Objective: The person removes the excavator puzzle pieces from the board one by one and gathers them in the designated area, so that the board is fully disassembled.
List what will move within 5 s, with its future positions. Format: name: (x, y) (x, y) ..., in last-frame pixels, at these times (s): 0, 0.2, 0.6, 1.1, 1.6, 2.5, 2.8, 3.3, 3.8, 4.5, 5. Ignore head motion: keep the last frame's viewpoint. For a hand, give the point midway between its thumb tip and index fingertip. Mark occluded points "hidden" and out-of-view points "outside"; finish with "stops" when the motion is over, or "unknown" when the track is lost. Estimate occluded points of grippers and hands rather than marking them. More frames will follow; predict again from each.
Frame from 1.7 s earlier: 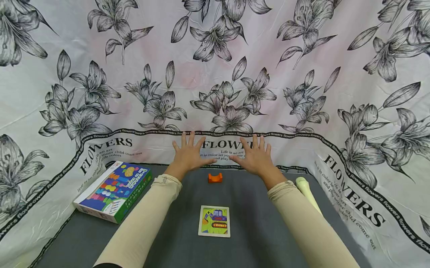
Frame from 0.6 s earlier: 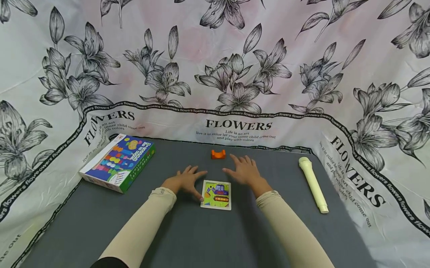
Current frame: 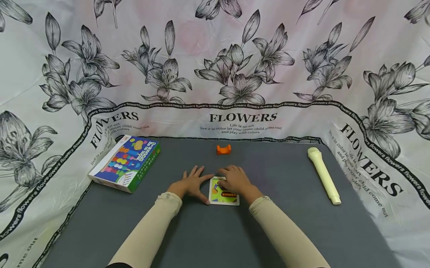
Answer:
green corner puzzle piece with excavator arm: (215, 182) (215, 182) (215, 182) (216, 183) (217, 182) (242, 176) (244, 180) (245, 182) (245, 182) hidden hidden
right hand: (221, 176) (220, 180) (220, 182) (220, 181) (220, 180) (246, 173) (250, 177) (250, 179) (250, 179) (229, 179) (223, 182)

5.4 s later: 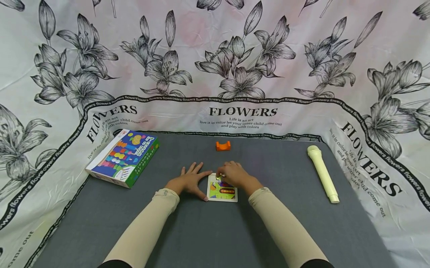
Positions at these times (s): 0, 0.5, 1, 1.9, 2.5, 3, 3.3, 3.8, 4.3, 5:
green and purple edge puzzle piece: (222, 179) (222, 179) (222, 178) (229, 173) (254, 178) (255, 179) (255, 180) (255, 179) hidden hidden
right hand: (221, 178) (222, 177) (222, 174) (232, 168) (254, 173) (257, 175) (256, 175) (251, 173) (231, 177) (230, 176)

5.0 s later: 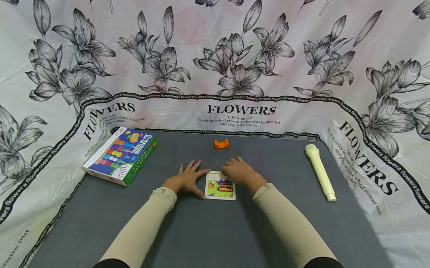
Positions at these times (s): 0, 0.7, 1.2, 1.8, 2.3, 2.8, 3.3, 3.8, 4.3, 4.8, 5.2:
purple and green corner puzzle piece: (229, 178) hidden hidden (229, 178) (229, 175) (241, 171) (267, 178) stops
right hand: (228, 174) (228, 175) (228, 175) (227, 176) (229, 173) (242, 165) (268, 172) (267, 175) (258, 170) (219, 177) (214, 181)

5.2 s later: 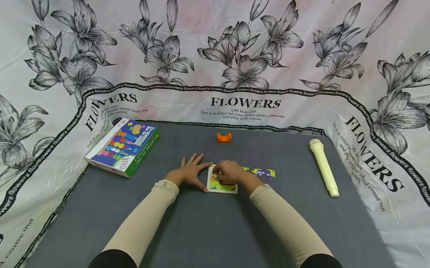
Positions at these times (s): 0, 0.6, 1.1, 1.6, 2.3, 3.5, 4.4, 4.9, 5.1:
green puzzle piece with orange bucket: (213, 179) (214, 178) (214, 176) (215, 175) (241, 179) (245, 182) hidden hidden hidden
right hand: (216, 174) (216, 175) (216, 173) (216, 171) (242, 175) (246, 178) (225, 175) stops

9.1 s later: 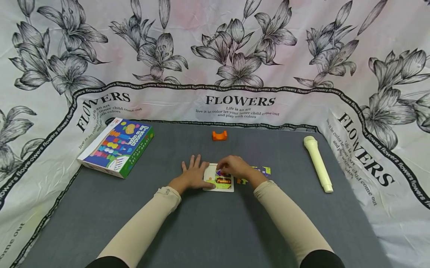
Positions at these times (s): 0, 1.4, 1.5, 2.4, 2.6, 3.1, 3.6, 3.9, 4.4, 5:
purple and orange center puzzle piece: (221, 173) (220, 173) (221, 173) (220, 173) (220, 172) (218, 173) (219, 173) (219, 169) (254, 176) (254, 179)
right hand: (222, 170) (219, 174) (219, 174) (218, 173) (218, 173) (217, 172) (217, 173) (217, 170) (254, 177) (253, 181)

